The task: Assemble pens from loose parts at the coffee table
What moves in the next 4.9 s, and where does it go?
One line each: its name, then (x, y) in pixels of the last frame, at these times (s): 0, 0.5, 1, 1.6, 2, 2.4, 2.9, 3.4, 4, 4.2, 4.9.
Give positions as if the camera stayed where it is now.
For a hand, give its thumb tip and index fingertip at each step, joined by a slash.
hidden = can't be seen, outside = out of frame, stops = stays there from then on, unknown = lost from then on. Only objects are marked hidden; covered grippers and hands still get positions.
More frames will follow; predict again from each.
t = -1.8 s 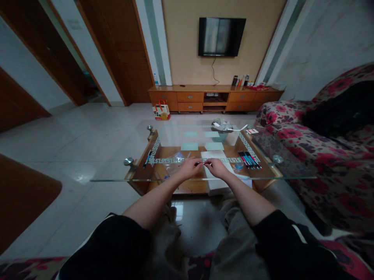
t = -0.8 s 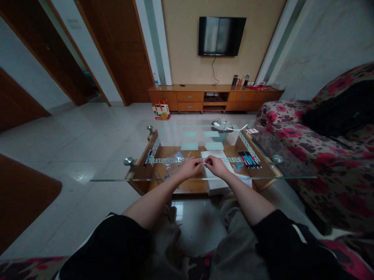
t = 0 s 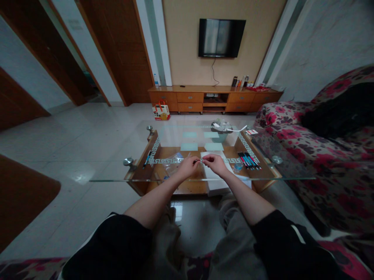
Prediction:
red and black pen: (200, 160) (200, 161) (199, 164) (199, 163) (199, 165) (202, 162) (203, 162) (208, 160) (240, 155) stops
left hand: (199, 162)/(201, 162) (200, 165)/(202, 164) (200, 167)/(201, 169) (197, 166)/(200, 166) (198, 167)/(201, 167) (198, 165)/(198, 167) (199, 167)/(200, 165) (202, 169)/(205, 167) (201, 170)/(203, 168) (200, 170)/(203, 168) (174, 156)/(174, 153)
right hand: (203, 161)/(203, 159) (203, 162)/(203, 161) (203, 164)/(204, 166) (202, 161)/(203, 165) (203, 160)/(205, 168) (209, 157)/(210, 165) (212, 154)/(212, 163) (209, 155)/(209, 154) (239, 159)/(239, 158) stops

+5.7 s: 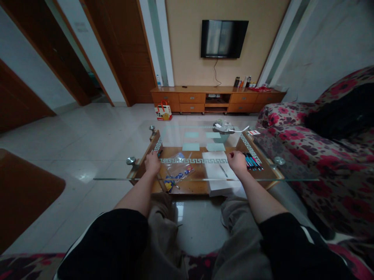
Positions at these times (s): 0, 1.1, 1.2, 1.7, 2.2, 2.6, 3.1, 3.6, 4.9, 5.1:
black pen cap: hidden (204, 163) (204, 163) (203, 164) (203, 163) (203, 163) (204, 163) (218, 161) hidden hidden
right hand: (230, 155)/(230, 156) (206, 161)/(207, 168) (206, 161)/(206, 167) (204, 165)/(205, 166) (205, 164)/(206, 166) (206, 162)/(207, 166) (206, 162)/(206, 164) (219, 163)/(217, 162) (203, 163)/(204, 170) (203, 163)/(204, 170)

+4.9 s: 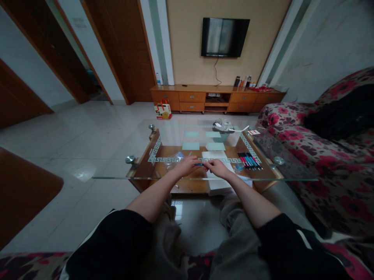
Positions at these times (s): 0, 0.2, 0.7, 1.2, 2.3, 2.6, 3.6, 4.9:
blue pen barrel: (199, 164) (199, 164) (200, 164) (200, 164) (200, 165) (199, 164) (191, 161) (190, 164)
left hand: (201, 167)/(202, 165) (201, 166)/(202, 166) (202, 167)/(202, 167) (202, 167)/(200, 168) (201, 166)/(203, 165) (200, 166)/(203, 164) (192, 163)/(193, 161) (194, 165)/(194, 164)
right hand: (204, 163)/(204, 170) (204, 163)/(204, 169) (203, 164)/(204, 169) (203, 166)/(204, 164) (203, 160)/(205, 171) (202, 162)/(205, 171) (213, 155)/(212, 158) (219, 161)/(217, 158)

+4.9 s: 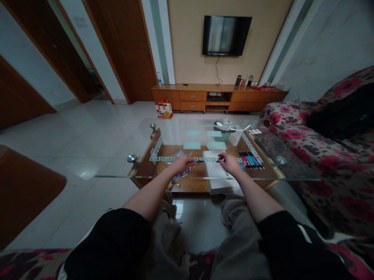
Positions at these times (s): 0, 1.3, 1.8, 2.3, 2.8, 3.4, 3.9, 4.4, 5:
black pen grip section: (199, 161) (201, 161) (204, 163) (205, 162) (204, 162) (204, 162) (204, 161) (206, 157) (215, 150)
right hand: (220, 160)/(218, 157) (211, 157)/(210, 157) (205, 163)/(207, 167) (205, 163)/(206, 165) (206, 161)/(207, 164) (207, 162)/(207, 163) (209, 163)/(208, 161) (210, 156)/(211, 156) (220, 149)/(219, 150)

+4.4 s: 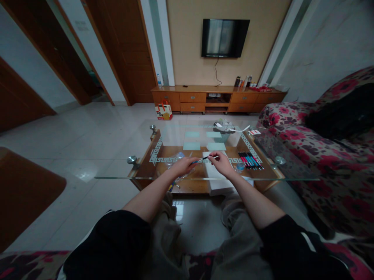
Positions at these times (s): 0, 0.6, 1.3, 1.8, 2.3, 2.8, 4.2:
black pen grip section: (206, 158) (215, 151) (215, 159) (216, 158) (216, 157) (214, 160) (214, 160)
right hand: (209, 157)/(210, 157) (219, 150)/(219, 151) (216, 159)/(215, 158) (216, 160)/(215, 158) (216, 159)/(216, 156) (210, 159)/(209, 157) (209, 163)/(208, 162)

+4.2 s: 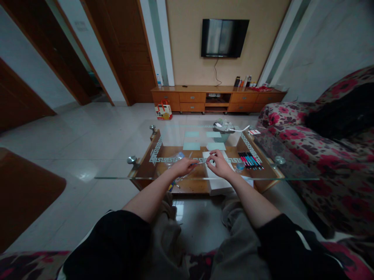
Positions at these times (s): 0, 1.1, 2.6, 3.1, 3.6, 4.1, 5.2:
right hand: (209, 163)/(207, 162) (212, 166)/(213, 166) (206, 164)/(207, 165) (216, 161)/(217, 165) (216, 167)/(217, 168) (217, 169)/(218, 168) (206, 159)/(201, 163)

